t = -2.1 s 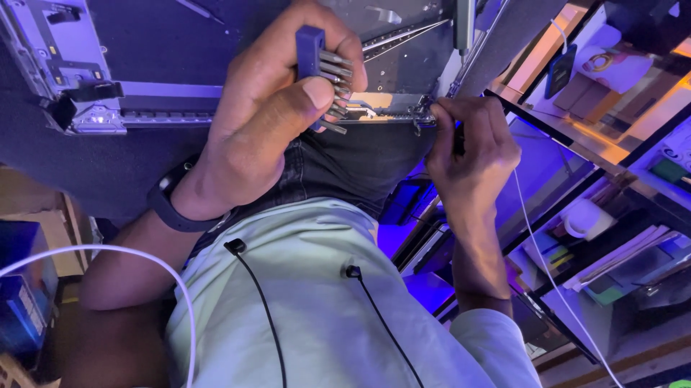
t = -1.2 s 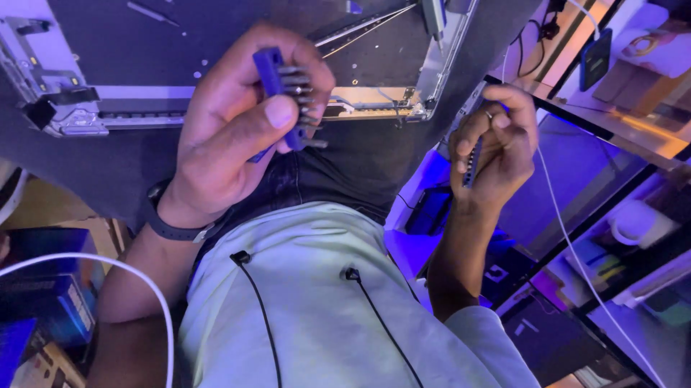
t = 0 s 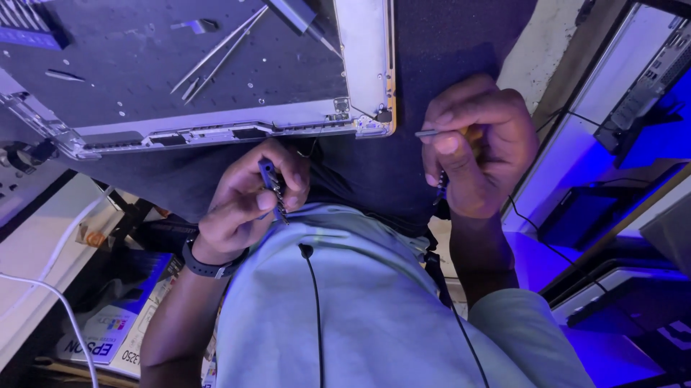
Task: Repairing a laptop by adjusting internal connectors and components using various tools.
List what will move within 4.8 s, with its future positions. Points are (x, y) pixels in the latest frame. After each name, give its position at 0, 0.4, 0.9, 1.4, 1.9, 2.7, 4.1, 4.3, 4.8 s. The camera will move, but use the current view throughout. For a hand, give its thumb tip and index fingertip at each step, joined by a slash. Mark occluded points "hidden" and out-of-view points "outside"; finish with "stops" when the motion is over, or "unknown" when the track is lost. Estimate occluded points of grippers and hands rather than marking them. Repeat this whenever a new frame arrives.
blue screwdriver bit holder: (273, 186) (282, 186) (278, 185) (279, 182) (276, 186) (243, 184) (214, 194) (210, 194) (212, 184)
blue screwdriver bit holder: hidden hidden hidden (263, 192) (250, 197) (219, 202) (193, 211) (186, 212) (174, 206)
blue screwdriver bit holder: (442, 185) (443, 183) (437, 178) (435, 175) (393, 191) (321, 217) (288, 253) (290, 255) (300, 245)
small silver screwdriver bit: (431, 133) (435, 127) (429, 122) (427, 114) (365, 163) (265, 192) (221, 212) (218, 212) (225, 200)
left hand: (270, 202)/(292, 183) (278, 203)/(302, 183) (281, 203)/(296, 181) (290, 207)/(295, 182) (288, 207)/(284, 180) (261, 202)/(251, 173) (248, 204)/(226, 191) (243, 203)/(221, 189) (239, 207)/(199, 163)
right hand: (445, 136)/(452, 118) (452, 130)/(456, 112) (448, 124)/(453, 110) (447, 115)/(449, 104) (380, 170)/(383, 155) (278, 195)/(275, 190) (245, 210)/(232, 211) (241, 217)/(228, 216) (247, 212)/(227, 201)

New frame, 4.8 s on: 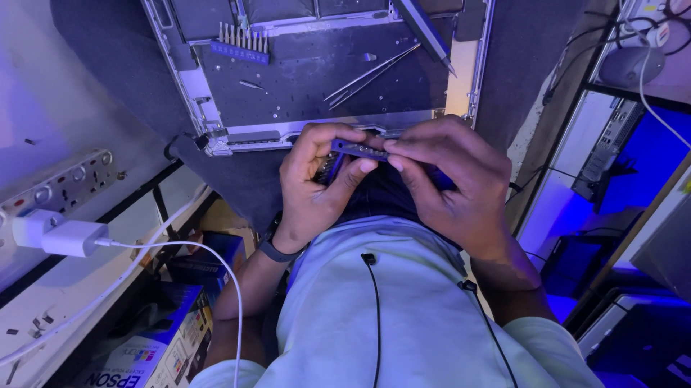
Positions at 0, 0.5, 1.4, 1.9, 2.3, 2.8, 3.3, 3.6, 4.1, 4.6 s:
blue screwdriver bit holder: (360, 150) (337, 170) (333, 169) (332, 163) (334, 161) (349, 175) (347, 178) (352, 166) (351, 150) hidden
blue screwdriver bit holder: (328, 168) (315, 182) (318, 180) (320, 175) (315, 178) (324, 184) (326, 185) (322, 179) (325, 170) (317, 171)
blue screwdriver bit holder: (437, 176) hidden hidden hidden (412, 179) (408, 194) (395, 200) (418, 190) (420, 178) (401, 182)
small silver screwdriver bit: (383, 150) (363, 169) (375, 161) (373, 156) (365, 160) hidden hidden hidden hidden hidden
left hand: (374, 168)/(356, 134) (356, 178)/(335, 158) (356, 179)/(330, 158) (356, 176)/(328, 153) (351, 176)/(329, 151) (360, 185)/(349, 162) (361, 185)/(351, 165) (361, 184)/(343, 154) (349, 157)/(355, 129) (272, 159)/(316, 100)
right hand: (392, 162)/(392, 145) (371, 179)/(376, 165) (383, 168)/(390, 157) (379, 165)/(388, 152) (374, 171)/(379, 157) (356, 187)/(369, 162) (353, 190)/(360, 170) (373, 184)/(383, 158) (376, 154)/(379, 142) unknown

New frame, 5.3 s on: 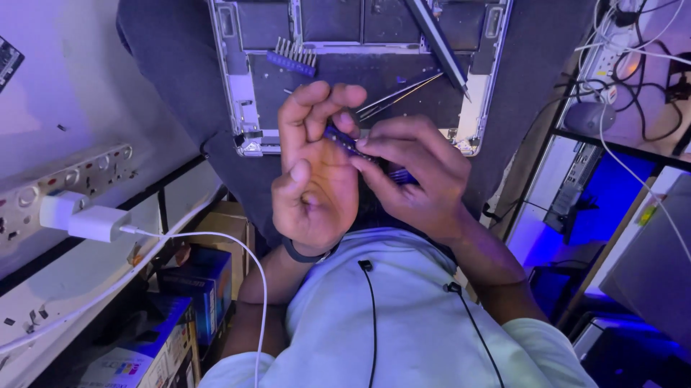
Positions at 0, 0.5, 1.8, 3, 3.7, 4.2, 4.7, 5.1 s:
blue screwdriver bit holder: (350, 144) (372, 143) (344, 134) (338, 118) (338, 121) (247, 195) (284, 152) (326, 104)
blue screwdriver bit holder: (401, 175) (443, 167) hidden hidden hidden hidden hidden hidden
small silver screwdriver bit: hidden hidden (487, 149) (469, 134) (464, 136) hidden hidden hidden
left hand: (305, 168)/(322, 83) (369, 152)/(364, 132) (351, 138)/(341, 122) (345, 126)/(338, 108) (346, 127)/(341, 108) (246, 181)/(241, 168) (223, 194)/(220, 179) (323, 112)/(330, 97)
right hand: (354, 162)/(362, 143) (381, 154)/(416, 134) (496, 146)/(505, 137) (474, 139)/(479, 133) (477, 143)/(470, 134) (384, 168)/(381, 166) (333, 164)/(336, 164) (449, 125)/(458, 127)

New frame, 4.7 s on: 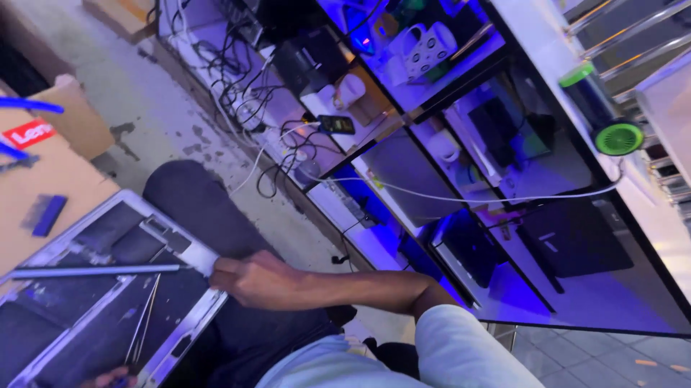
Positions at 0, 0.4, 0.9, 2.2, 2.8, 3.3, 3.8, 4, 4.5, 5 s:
blue screwdriver bit holder: (157, 308) (178, 251) (169, 249) (162, 247) (161, 260) (167, 261) (172, 263) (170, 264) (170, 261) (177, 264)
blue screwdriver bit holder: hidden hidden hidden hidden (306, 209) (301, 226) (255, 257) (253, 259) (249, 263) (244, 267)
small silver screwdriver bit: hidden hidden (284, 200) (277, 202) (273, 201) (267, 220) (207, 252) (196, 261) (187, 255) (192, 263)
left hand: (105, 386)/(93, 372) (179, 260)/(180, 241) (175, 251)/(170, 239) (168, 251)/(162, 239) (166, 263)/(158, 250) (161, 265)/(168, 249) (163, 267)/(172, 251) (162, 268)/(171, 252) (166, 266)/(175, 250) (175, 265)/(184, 251)
right hand: (215, 286)/(219, 283) (294, 207)/(301, 204) (287, 202)/(290, 195) (284, 203)/(279, 196) (276, 201)/(276, 194) (270, 210)/(275, 189) (210, 249)/(206, 244) (205, 254)/(199, 256) (200, 244)/(188, 254) (197, 260)/(195, 260)

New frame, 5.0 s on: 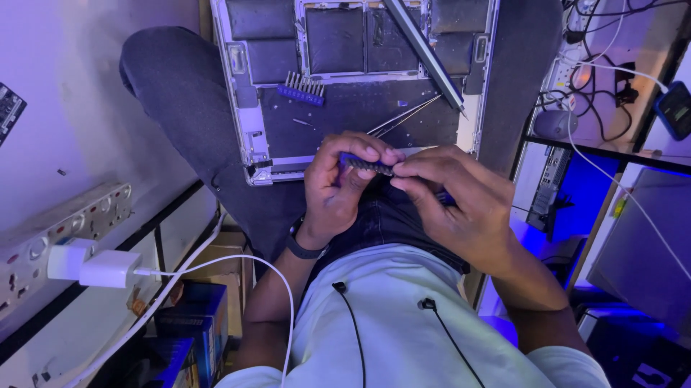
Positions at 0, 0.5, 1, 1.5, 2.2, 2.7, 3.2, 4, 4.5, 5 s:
blue screwdriver bit holder: (368, 166) (372, 166) (375, 166) (375, 165) (376, 165) (378, 163) (382, 165) (377, 171) stops
left hand: (370, 166)/(375, 156) (376, 165)/(380, 158) (379, 165)/(384, 154) (378, 165)/(385, 154) (381, 169)/(387, 155) (383, 172)/(388, 150) (388, 181)/(379, 152) (386, 177)/(378, 160) stops
right hand: (400, 169)/(396, 169) (402, 172)/(400, 175) (407, 168)/(408, 167) (404, 166)/(407, 166) (403, 165)/(409, 165) (407, 170)/(412, 168) (408, 178)/(418, 160) (405, 180)/(417, 165) stops

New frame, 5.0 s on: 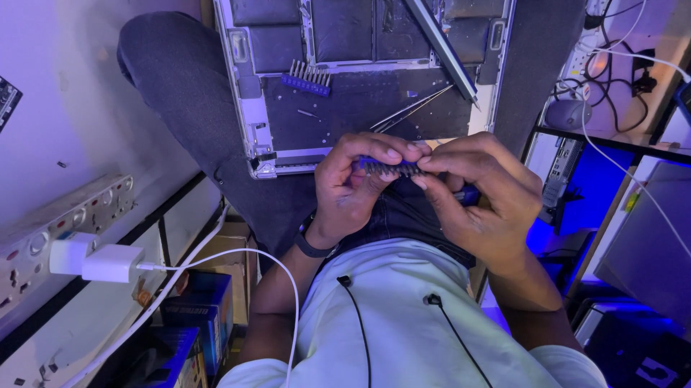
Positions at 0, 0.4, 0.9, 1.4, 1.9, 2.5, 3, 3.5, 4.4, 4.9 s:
blue screwdriver bit holder: (389, 168) (390, 162) (401, 162) (383, 155) (373, 151) (371, 148) stops
blue screwdriver bit holder: (466, 196) (468, 195) (466, 185) (528, 198) (514, 182) (498, 180) (495, 181) stops
small silver screwdriver bit: hidden hidden (421, 161) (453, 156) (476, 153) (468, 151) stops
left hand: (396, 174)/(389, 156) (398, 175)/(395, 152) (412, 176)/(409, 154) (389, 167)/(382, 142) (383, 159)/(371, 140) (379, 156)/(372, 138) stops
right hand: (417, 179)/(431, 163) (415, 179)/(431, 157) (426, 176)/(429, 164) (529, 140)/(536, 130) (486, 153)/(488, 146) (475, 154)/(480, 148) (478, 154)/(478, 146) stops

